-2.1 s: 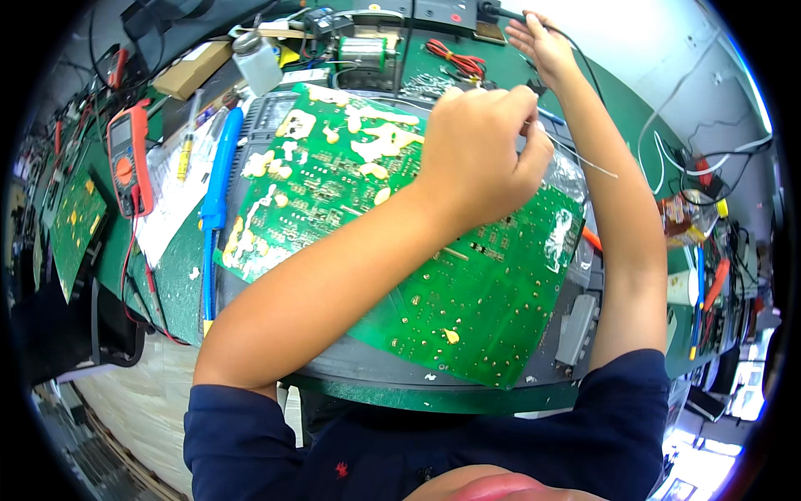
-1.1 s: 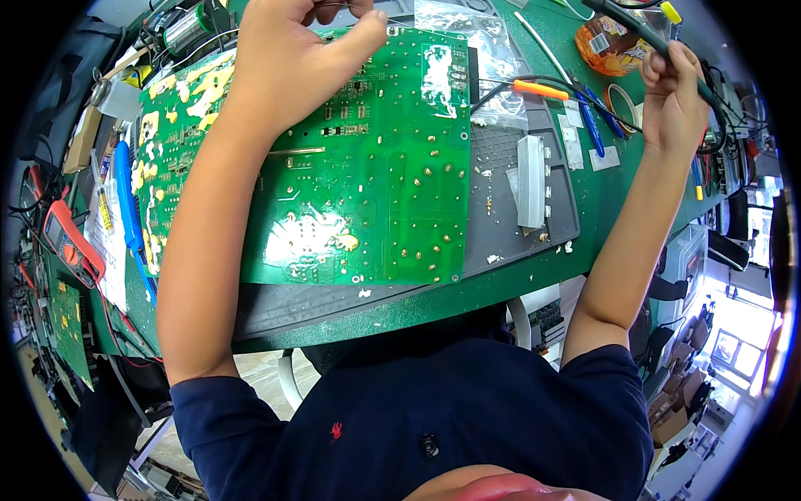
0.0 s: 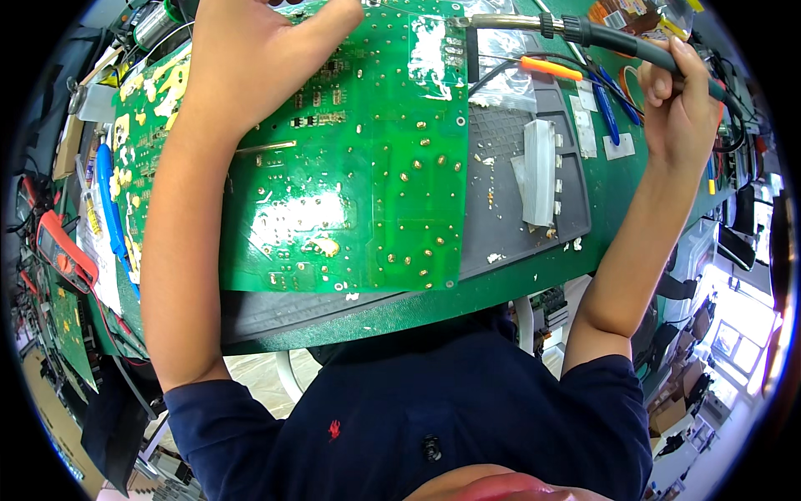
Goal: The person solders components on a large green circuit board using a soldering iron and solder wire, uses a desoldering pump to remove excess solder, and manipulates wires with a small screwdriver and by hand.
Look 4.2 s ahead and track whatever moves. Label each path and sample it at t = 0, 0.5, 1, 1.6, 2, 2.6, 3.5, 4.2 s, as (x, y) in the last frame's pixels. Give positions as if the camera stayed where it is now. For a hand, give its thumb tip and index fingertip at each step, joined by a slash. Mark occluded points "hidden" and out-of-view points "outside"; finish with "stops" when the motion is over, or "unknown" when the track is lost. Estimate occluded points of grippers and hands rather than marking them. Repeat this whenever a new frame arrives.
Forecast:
black-handled soldering iron: (593, 34) (594, 42) (594, 43) (592, 42) (582, 37) (580, 36) (575, 33) (574, 23)
small orange screwdriver: (543, 66) (543, 66) (543, 66) (543, 66) (543, 66) (543, 66) hidden (564, 161)
left hand: outside outside outside outside outside (593, 176)/(600, 169) (561, 96)/(566, 85) (532, 226)/(553, 181)
right hand: (678, 45)/(647, 38) (677, 60)/(658, 78) (675, 60)/(664, 93) (675, 60)/(661, 85) (660, 50)/(633, 43) (641, 33)/(628, 53) (635, 30)/(615, 35) (641, 25)/(620, 27)

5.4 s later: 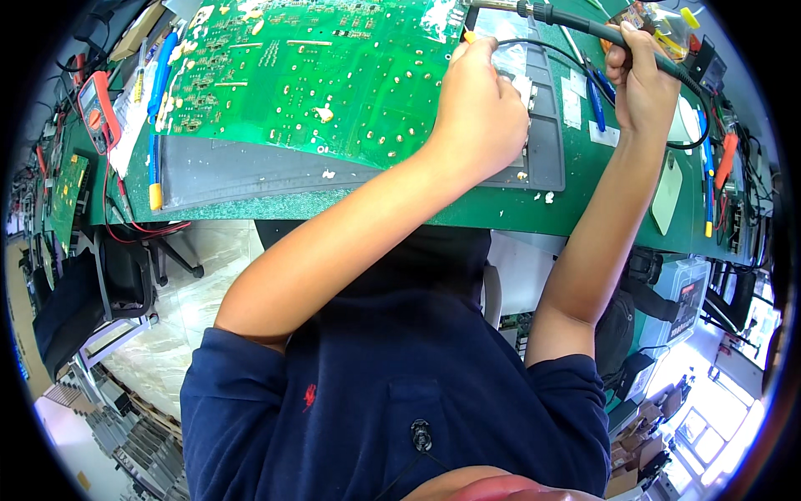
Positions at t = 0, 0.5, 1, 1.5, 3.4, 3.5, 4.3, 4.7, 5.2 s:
black-handled soldering iron: hidden (572, 20) (573, 20) (571, 19) (640, 23) (641, 24) (605, 16) (604, 31) (594, 18)
small orange screwdriver: (471, 39) (491, 68) (480, 47) (474, 41) (507, 35) (518, 37) (477, 21) stops
left hand: (498, 77)/(487, 39) (523, 84)/(519, 73) (524, 84)/(507, 53) (509, 78)/(503, 50) (485, 80)/(505, 64) (498, 80)/(513, 68) (293, 139)/(286, 103) (160, 120)/(157, 100) (181, 118)/(168, 98)

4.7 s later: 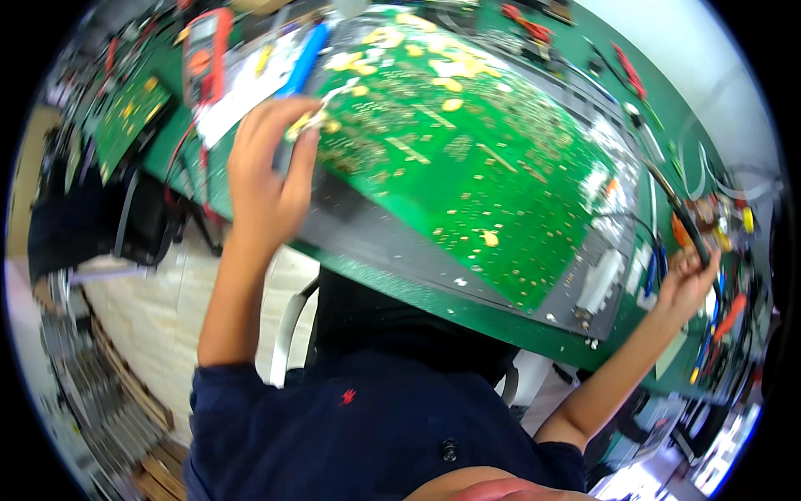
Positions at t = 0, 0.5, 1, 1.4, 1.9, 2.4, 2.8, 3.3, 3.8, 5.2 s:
black-handled soldering iron: (680, 210) (677, 196) (679, 112) (667, 77) (699, 203) (680, 223) (666, 222) (663, 228) (662, 232) (660, 235)
thin silver solder wire: hidden hidden hidden hidden hidden (553, 67) (577, 123) (586, 123) (583, 121) (580, 126)
left hand: (307, 131)/(314, 108) (328, 142)/(323, 110) (416, 234)/(388, 151) (416, 239)/(387, 157) (539, 85)/(556, 74) (539, 56)/(538, 53) (573, 121)/(570, 112) (578, 109)/(572, 106) stops
right hand: (715, 252)/(700, 238) (715, 249)/(701, 224) (718, 152)/(697, 129) (712, 111)/(685, 92) (726, 241)/(716, 218) (713, 249)/(698, 224) (699, 238)/(684, 219) (693, 246)/(679, 224) (693, 253)/(681, 230) (692, 261)/(680, 238)

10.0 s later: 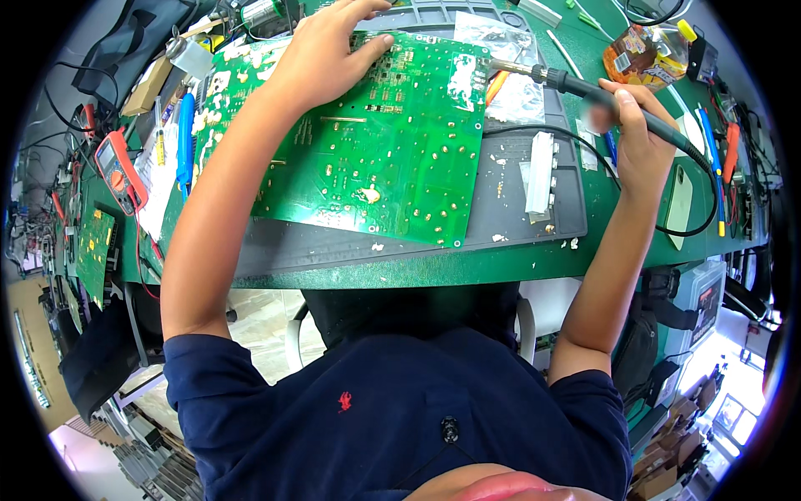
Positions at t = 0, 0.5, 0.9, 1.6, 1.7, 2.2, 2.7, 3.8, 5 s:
black-handled soldering iron: hidden (580, 86) (577, 86) (578, 89) (579, 88) (594, 87) (606, 101) (606, 105) (599, 98)
large green circuit board: (345, 128) (350, 129) (351, 128) (351, 130) (350, 129) (357, 134) (365, 135) stops
left hand: (384, 36)/(381, 7) (388, 44)/(382, 25) (385, 47)/(376, 32) (381, 42)/(381, 27) (380, 42)/(382, 28) (363, 33)/(367, 23) (364, 42)/(368, 36) (359, 45)/(364, 39) (369, 34)/(376, 27)

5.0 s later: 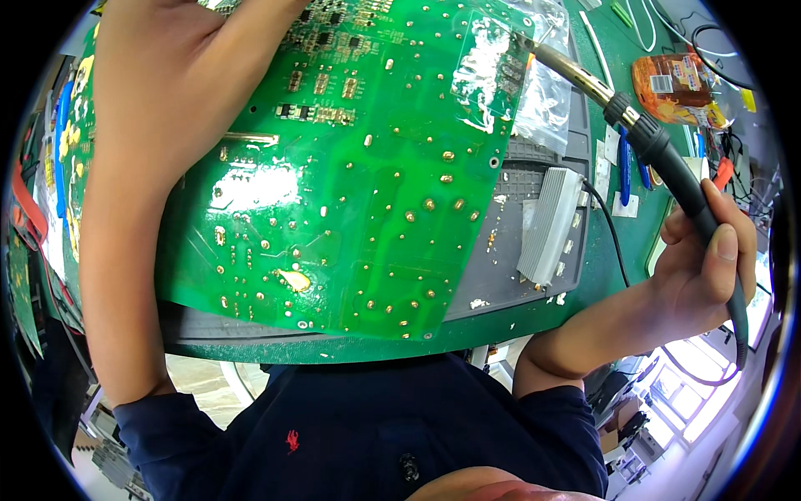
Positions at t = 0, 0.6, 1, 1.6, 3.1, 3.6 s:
black-handled soldering iron: (658, 150) (659, 148) (659, 148) (655, 150) (653, 154) (638, 133)
large green circuit board: (278, 145) (278, 145) (278, 144) (278, 143) (274, 144) (224, 155)
right hand: (729, 239)/(707, 175) (730, 237)/(707, 171) (728, 238)/(707, 173) (725, 243)/(706, 179) (718, 235)/(697, 176) (697, 181)/(678, 146)

